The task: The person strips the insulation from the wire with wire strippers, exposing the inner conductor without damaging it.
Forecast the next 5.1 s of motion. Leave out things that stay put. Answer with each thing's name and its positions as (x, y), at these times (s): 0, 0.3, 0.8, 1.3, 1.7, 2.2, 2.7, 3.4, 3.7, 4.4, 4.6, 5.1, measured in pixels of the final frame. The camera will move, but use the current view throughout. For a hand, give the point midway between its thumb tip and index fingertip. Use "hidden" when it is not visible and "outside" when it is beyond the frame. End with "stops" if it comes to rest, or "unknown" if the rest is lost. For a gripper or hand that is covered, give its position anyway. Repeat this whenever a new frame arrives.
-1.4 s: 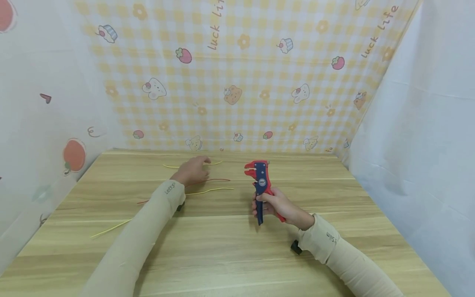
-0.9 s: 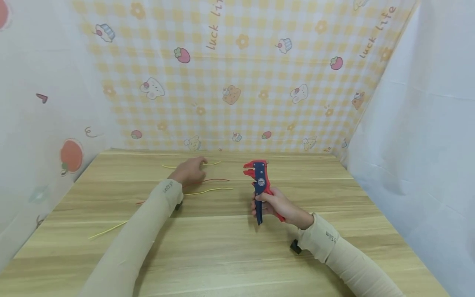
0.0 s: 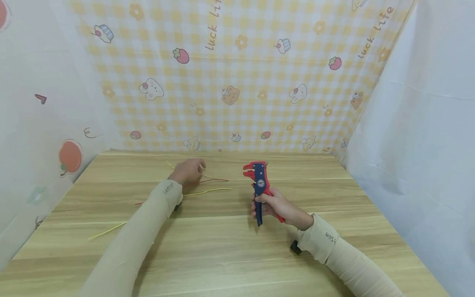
short yellow wire: (193, 173) (190, 176) (194, 173) (201, 174) (206, 175) (212, 176) (218, 178) stops
left hand: (199, 171) (198, 174) (205, 172) (211, 173) (214, 174) (220, 176) (225, 177) (226, 178) stops

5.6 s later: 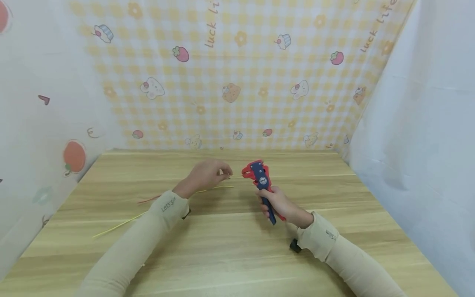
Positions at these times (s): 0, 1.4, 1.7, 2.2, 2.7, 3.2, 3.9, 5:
short yellow wire: (220, 177) (210, 174) (208, 173) (203, 172) (198, 172) stops
left hand: (227, 178) (218, 173) (216, 172) (213, 170) (209, 169) stops

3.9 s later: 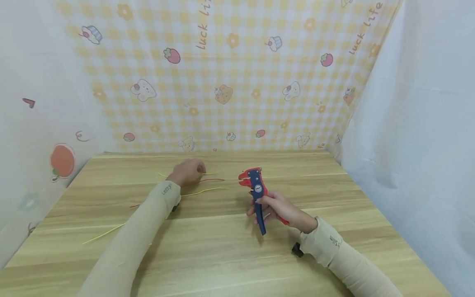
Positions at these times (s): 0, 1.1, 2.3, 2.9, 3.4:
red and blue wire stripper: (258, 191) (260, 185) (260, 181) (259, 183) (256, 184)
right hand: (251, 205) (255, 193) (260, 185) stops

